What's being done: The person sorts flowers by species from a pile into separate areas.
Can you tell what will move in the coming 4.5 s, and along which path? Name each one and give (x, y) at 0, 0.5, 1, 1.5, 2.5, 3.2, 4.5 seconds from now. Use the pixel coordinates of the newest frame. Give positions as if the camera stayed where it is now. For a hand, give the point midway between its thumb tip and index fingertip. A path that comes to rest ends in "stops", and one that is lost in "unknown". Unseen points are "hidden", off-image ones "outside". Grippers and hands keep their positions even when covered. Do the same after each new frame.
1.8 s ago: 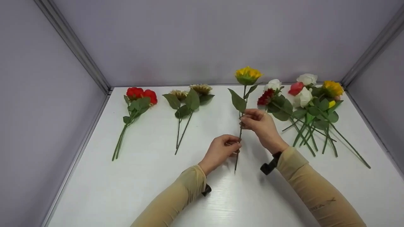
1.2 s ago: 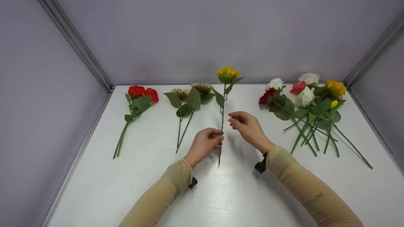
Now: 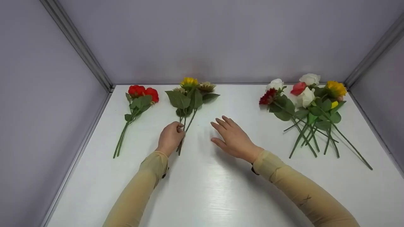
white rose: (325, 116) (325, 116) (325, 116) (325, 116) (325, 117) (323, 104) (244, 103)
left hand: (185, 128) (188, 121) (224, 136) (261, 163) unknown
right hand: (213, 130) (216, 131) (244, 121) (301, 110) (335, 132) (332, 118) (240, 121)

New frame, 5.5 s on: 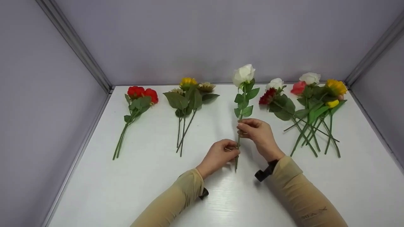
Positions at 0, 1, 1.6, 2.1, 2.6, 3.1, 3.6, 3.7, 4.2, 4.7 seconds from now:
white rose: (242, 107) (171, 101) (134, 113) stops
left hand: (240, 147) (170, 130) (130, 137) (131, 134) (167, 123) (233, 145) (282, 169) (286, 171) (286, 173) unknown
right hand: (238, 122) (210, 131) (187, 142) unknown

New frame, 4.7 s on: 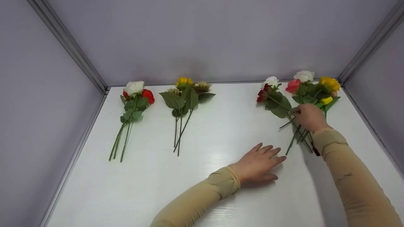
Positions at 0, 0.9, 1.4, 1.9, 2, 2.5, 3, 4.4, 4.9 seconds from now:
dark red sunflower: (280, 105) (247, 102) (235, 108) (233, 108) (233, 108) (231, 109) (226, 110) (186, 110) (186, 110)
right hand: (294, 114) (250, 115) (233, 120) (232, 122) (231, 122) (230, 122) (224, 123) (207, 134) unknown

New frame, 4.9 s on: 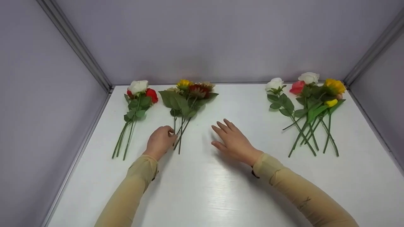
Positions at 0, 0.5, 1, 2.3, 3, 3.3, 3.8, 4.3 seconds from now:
yellow sunflower: (319, 101) (319, 101) (319, 101) (322, 102) (276, 101) (250, 104) (239, 103) (238, 104)
left hand: (177, 133) (206, 128) (260, 151) (275, 160) (251, 142) (243, 139) (237, 140) (233, 140)

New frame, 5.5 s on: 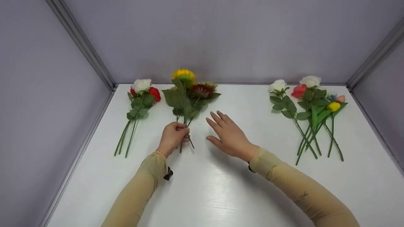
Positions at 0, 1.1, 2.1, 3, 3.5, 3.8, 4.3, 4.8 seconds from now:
yellow tulip: (316, 124) (316, 124) (316, 124) (314, 123) (320, 116) (294, 111) (244, 111) (237, 113)
left hand: (189, 128) (201, 127) (280, 167) (284, 172) (278, 161) (264, 147) (241, 138) (238, 142)
right hand: (208, 127) (225, 126) unknown

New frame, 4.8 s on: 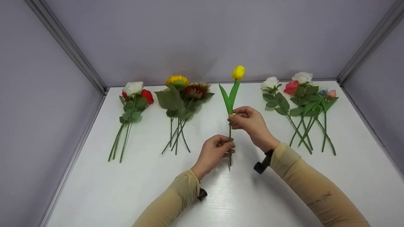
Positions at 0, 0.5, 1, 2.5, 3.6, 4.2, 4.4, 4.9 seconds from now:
left hand: (233, 141) (234, 141) (232, 145) (232, 134) (279, 164) (284, 173) (284, 172) unknown
right hand: (231, 114) (231, 122) (232, 120) (244, 122) (306, 116) (304, 115) (304, 114) (309, 117)

